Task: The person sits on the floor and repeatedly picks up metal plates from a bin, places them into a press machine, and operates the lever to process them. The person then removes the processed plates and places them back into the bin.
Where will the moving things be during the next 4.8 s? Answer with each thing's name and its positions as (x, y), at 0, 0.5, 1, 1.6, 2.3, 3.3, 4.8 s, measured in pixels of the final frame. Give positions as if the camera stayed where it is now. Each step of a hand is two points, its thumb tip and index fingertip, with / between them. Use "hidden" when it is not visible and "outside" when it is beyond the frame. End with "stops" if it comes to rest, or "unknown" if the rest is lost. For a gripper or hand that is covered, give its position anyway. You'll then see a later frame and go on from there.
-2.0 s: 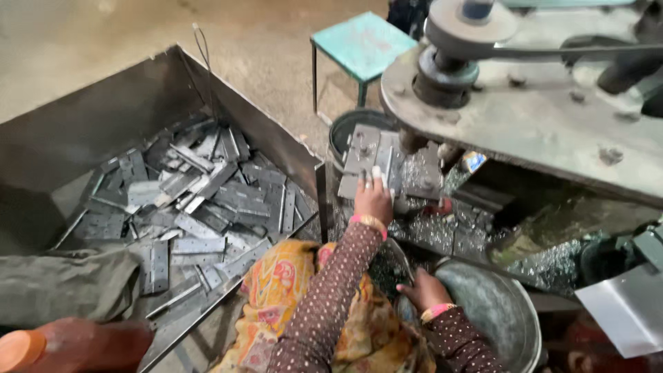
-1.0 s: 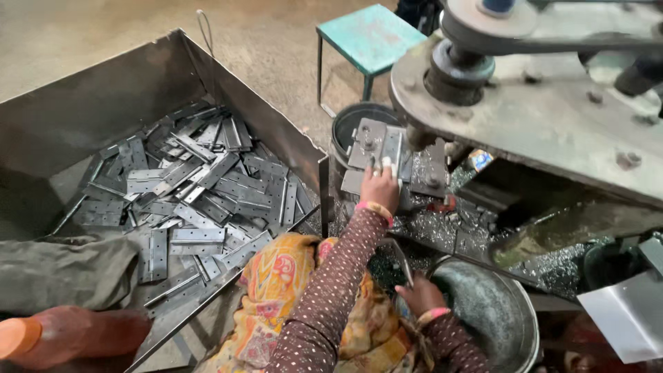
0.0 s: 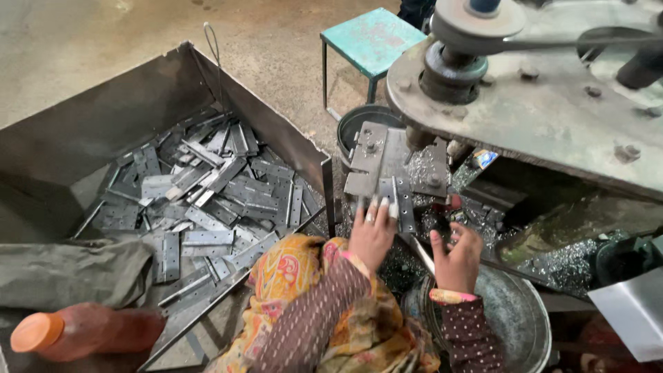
metal machine lever: (423, 255) (423, 255) (423, 255) (417, 253) (406, 266) (408, 265) (430, 252)
steel hinge plate: (397, 205) (371, 184) (393, 185) (393, 176) (389, 154) (393, 148) (395, 147)
steel hinge plate: (224, 176) (224, 176) (224, 176) (224, 176) (224, 176) (224, 176) (199, 173)
left hand: (388, 225)/(390, 213) (397, 211)/(398, 191) (401, 201)/(389, 190) (392, 199)/(388, 181) (394, 179)/(390, 171) (392, 171)/(390, 167) (222, 186)/(222, 179)
right hand: (431, 231)/(454, 225) (433, 235)/(455, 228) (427, 236)/(446, 228) (408, 277)/(428, 266) (403, 284)/(422, 282) (402, 280)/(423, 279) (444, 265)/(462, 254)

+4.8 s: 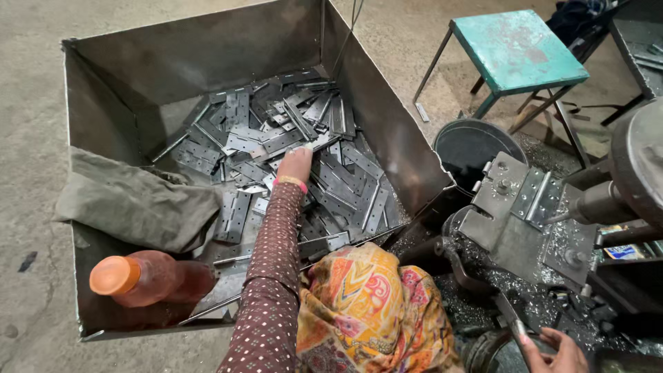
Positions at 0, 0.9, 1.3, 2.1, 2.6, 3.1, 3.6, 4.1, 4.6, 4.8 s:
metal machine lever: (511, 316) (516, 328) (503, 315) (471, 330) (476, 325) (477, 330) (537, 338) (537, 338) (537, 338) (493, 330)
steel hinge plate: (310, 148) (534, 264) (548, 256) (534, 232) (537, 210) (539, 195) (546, 278) (522, 246) (542, 251) (541, 248)
left hand: (307, 157)/(308, 149) (474, 259)/(467, 235) (507, 265)/(507, 249) (501, 246)/(497, 230) (513, 231)/(510, 217) (511, 215)/(508, 208) (503, 283)/(507, 269) (517, 263)/(516, 253) (512, 270)/(510, 253) (506, 274)/(507, 255)
right hand: (523, 338)/(549, 333) (508, 332)/(524, 325) (485, 326)/(510, 323) (457, 343)/(473, 348) (460, 338)/(478, 340) (464, 335)/(482, 339) (552, 322)/(579, 321) (547, 325)/(571, 327) (534, 325)/(561, 323) (474, 342)/(503, 337)

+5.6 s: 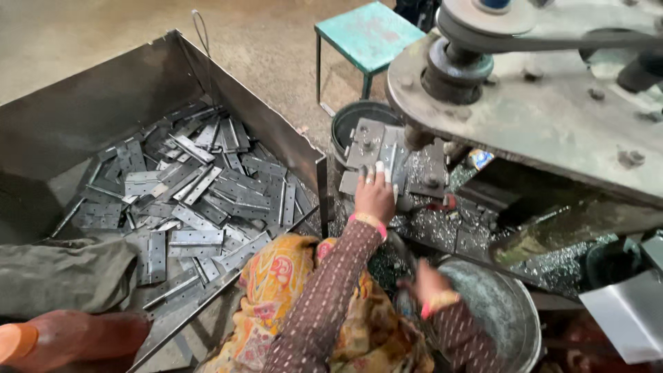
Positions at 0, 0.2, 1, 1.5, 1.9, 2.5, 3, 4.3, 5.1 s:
metal machine lever: (405, 255) (398, 253) (411, 267) (421, 256) (425, 262) (416, 258) (414, 251) (406, 257) (406, 254)
steel hinge plate: (391, 167) (387, 151) (392, 144) (401, 146) (401, 146) (401, 146) (401, 146) hidden hidden
steel hinge plate: hidden hidden hidden hidden (255, 187) (390, 186) (396, 185) (392, 167) (393, 163)
left hand: (392, 187)/(385, 172) (392, 174)/(386, 171) (385, 188)/(391, 178) (254, 182)/(261, 173) (258, 177)/(257, 177) (398, 222)/(388, 184) (393, 213)/(390, 203) (396, 185)/(385, 180) (396, 184)/(387, 175)
right hand: (398, 276)/(420, 269) (394, 281)/(411, 275) (404, 286)/(422, 284) (420, 280)/(439, 275) (424, 284)/(441, 278) (408, 275)/(429, 274) (406, 272)/(431, 265) (402, 280)/(419, 274) (403, 279)/(420, 267)

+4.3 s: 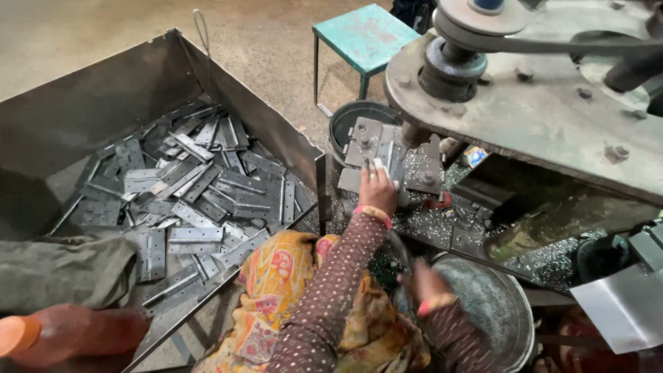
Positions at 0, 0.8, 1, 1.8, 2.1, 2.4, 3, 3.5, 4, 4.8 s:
metal machine lever: (401, 253) (401, 250) (396, 255) (406, 253) (417, 253) (417, 253) (417, 253) (404, 257) (402, 266) (401, 258)
steel hinge plate: (387, 165) (388, 161) (384, 150) (389, 144) (398, 201) (390, 181) (387, 184) (392, 176) (390, 180) (391, 150)
left hand: (391, 182)/(381, 178) (392, 182)/(382, 173) (393, 176)/(385, 170) (389, 172)/(387, 167) (392, 216)/(390, 204) (396, 194)/(394, 184) (399, 208)/(379, 188) (398, 199)/(388, 186) (389, 201)/(383, 193) (393, 178)/(391, 175)
right hand: (398, 276)/(414, 270) (398, 275)/(415, 264) (392, 280)/(411, 280) (399, 274)/(419, 273) (428, 237)/(448, 231) (428, 240)/(448, 232) (424, 243)/(441, 236) (398, 279)/(416, 264) (394, 286)/(410, 279) (400, 282)/(416, 283)

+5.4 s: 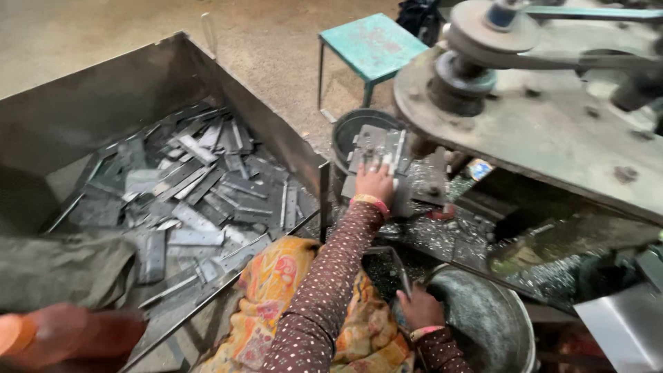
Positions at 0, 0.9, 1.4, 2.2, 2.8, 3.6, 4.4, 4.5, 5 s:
metal machine lever: (402, 274) (418, 264) (408, 259) (410, 269) (402, 276) (410, 255) (401, 275) (407, 266) (408, 266)
steel hinge plate: (288, 206) (298, 192) (333, 162) (406, 186) (400, 187) (401, 175) (401, 161) (402, 157) (404, 147)
left hand: (391, 190)/(392, 178) (297, 203)/(286, 186) (327, 168)/(319, 152) (403, 207)/(398, 198) (395, 209)/(392, 201) (395, 201)/(390, 194) (401, 190)/(395, 187) (398, 189)/(395, 187) (396, 179)/(395, 178)
right hand: (399, 292)/(410, 293) (414, 285)/(437, 284) (401, 283)/(424, 282) (404, 287)/(421, 282) (401, 292)/(415, 295) (404, 277)/(423, 272) (394, 294)/(409, 300) (399, 289)/(417, 283) (398, 281)/(415, 284)

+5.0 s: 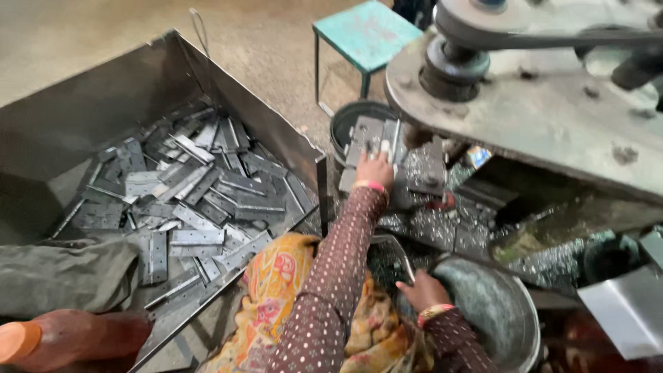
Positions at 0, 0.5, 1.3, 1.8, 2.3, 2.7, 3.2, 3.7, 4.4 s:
metal machine lever: (404, 260) (420, 255) (420, 255) (401, 269) (403, 256) (402, 260) (398, 258) (402, 255) (418, 255)
steel hinge plate: (392, 142) (399, 213) (388, 181) (390, 183) (391, 169) (393, 165) (388, 154) (391, 145) (405, 146)
left hand: (387, 175)/(386, 173) (391, 225)/(391, 216) (398, 200)/(375, 178) (385, 200)/(384, 192) (388, 187)/(383, 181) (388, 192)/(382, 182) (389, 183)/(385, 176) (388, 179)/(385, 173) (264, 201)/(267, 193)
right hand: (395, 276)/(413, 278) (431, 236)/(457, 227) (426, 240)/(448, 233) (396, 284)/(413, 272) (399, 274)/(418, 274) (402, 278)/(419, 271) (396, 279)/(417, 271) (399, 276)/(418, 272) (416, 274)/(437, 273)

